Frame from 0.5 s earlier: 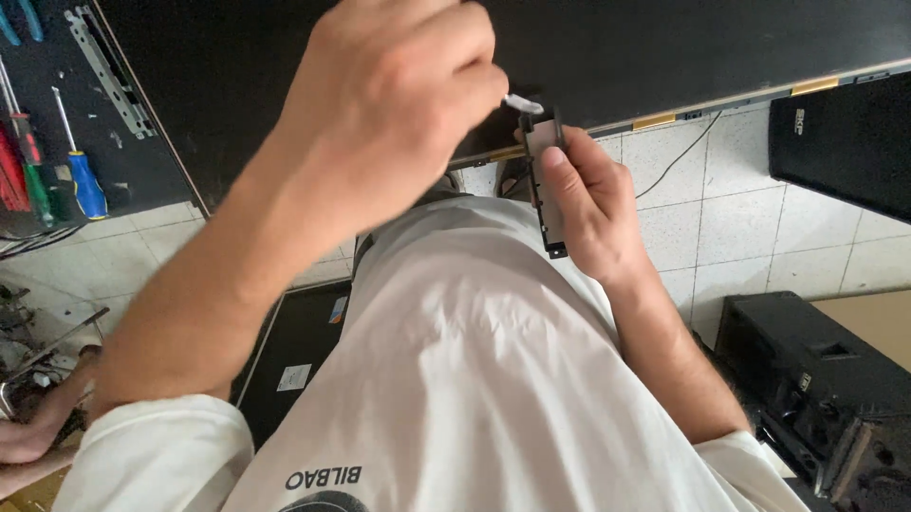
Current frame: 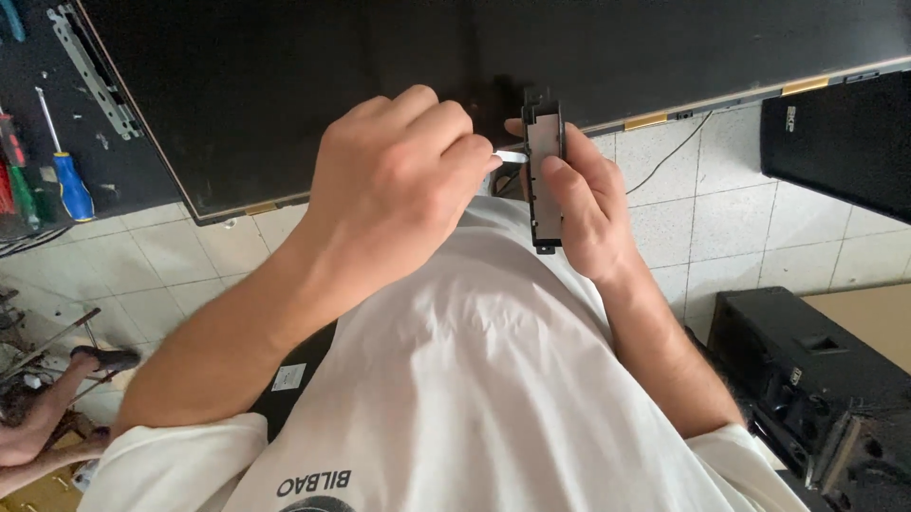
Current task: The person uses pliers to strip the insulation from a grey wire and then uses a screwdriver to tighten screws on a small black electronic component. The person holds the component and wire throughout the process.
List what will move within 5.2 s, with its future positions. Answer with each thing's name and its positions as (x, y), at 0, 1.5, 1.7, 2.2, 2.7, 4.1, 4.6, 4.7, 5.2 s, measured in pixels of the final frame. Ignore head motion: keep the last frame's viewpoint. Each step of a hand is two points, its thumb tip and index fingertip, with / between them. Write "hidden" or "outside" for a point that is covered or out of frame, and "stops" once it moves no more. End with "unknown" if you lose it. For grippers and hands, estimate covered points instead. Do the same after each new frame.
black plastic housing: (544, 174) (556, 173) (564, 173) (554, 165) (562, 161) (561, 168) (576, 161) stops
narrow grey circuit board: (544, 176) (556, 174) (564, 173) (553, 156) (562, 157) (561, 169) (575, 162) stops
thin metal prying tool: (505, 156) (524, 159) (527, 179) (533, 168) (538, 158) (534, 153) (536, 178) (536, 174) (547, 182)
left hand: (466, 123)/(440, 183) (447, 163)/(471, 202) (512, 170)/(476, 210) (479, 181)/(491, 211) (481, 178)/(496, 201) (524, 156)/(488, 190) (525, 173)/(487, 199) (486, 185)/(495, 204) (531, 175)/(509, 188)
right hand: (553, 157)/(511, 131) (562, 150)/(525, 133) (572, 144)/(530, 128) (559, 153)/(531, 129) (573, 152)/(546, 121) (571, 147)/(536, 123) (591, 139)/(553, 119) (580, 142)/(546, 117) (591, 139)/(545, 122)

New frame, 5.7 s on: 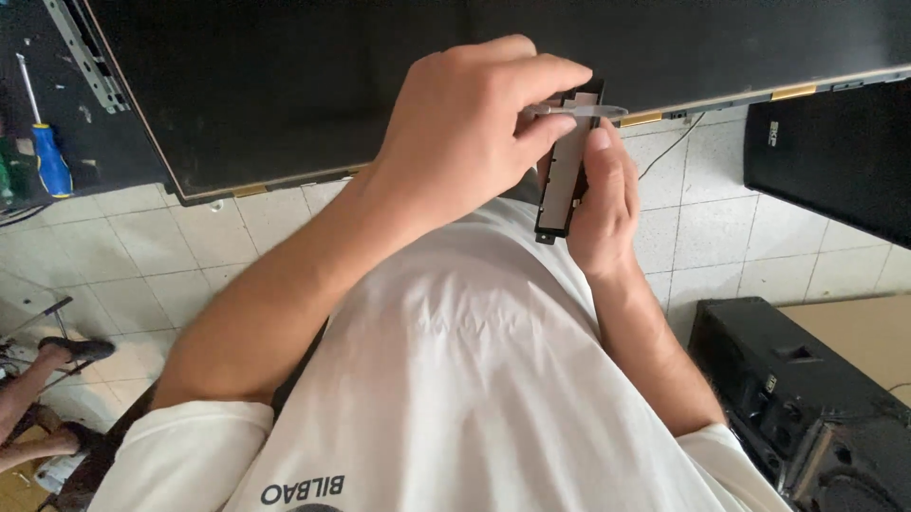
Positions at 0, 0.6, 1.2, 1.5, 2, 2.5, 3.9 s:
black plastic housing: (571, 159) (570, 156) (577, 154) (570, 146) (518, 82) (524, 69) (524, 69)
narrow grey circuit board: (568, 161) (565, 168) (564, 157) (536, 127) (456, 137) (457, 144) (614, 228)
thin metal prying tool: (572, 111) (591, 117) (579, 61) (528, 13) (415, 34) (420, 47) (621, 221)
left hand: (559, 114)/(580, 80) (567, 115)/(571, 113) (575, 92)/(563, 100) (540, 54)/(534, 57) (438, 71)/(429, 81) (441, 84)/(435, 93) (631, 247)/(645, 205)
right hand: (596, 133)/(559, 175) (602, 136)/(578, 172) (604, 127)/(556, 168) (600, 117)/(555, 141) (539, 57)/(529, 73) (561, 33)/(558, 47) (643, 212)/(635, 203)

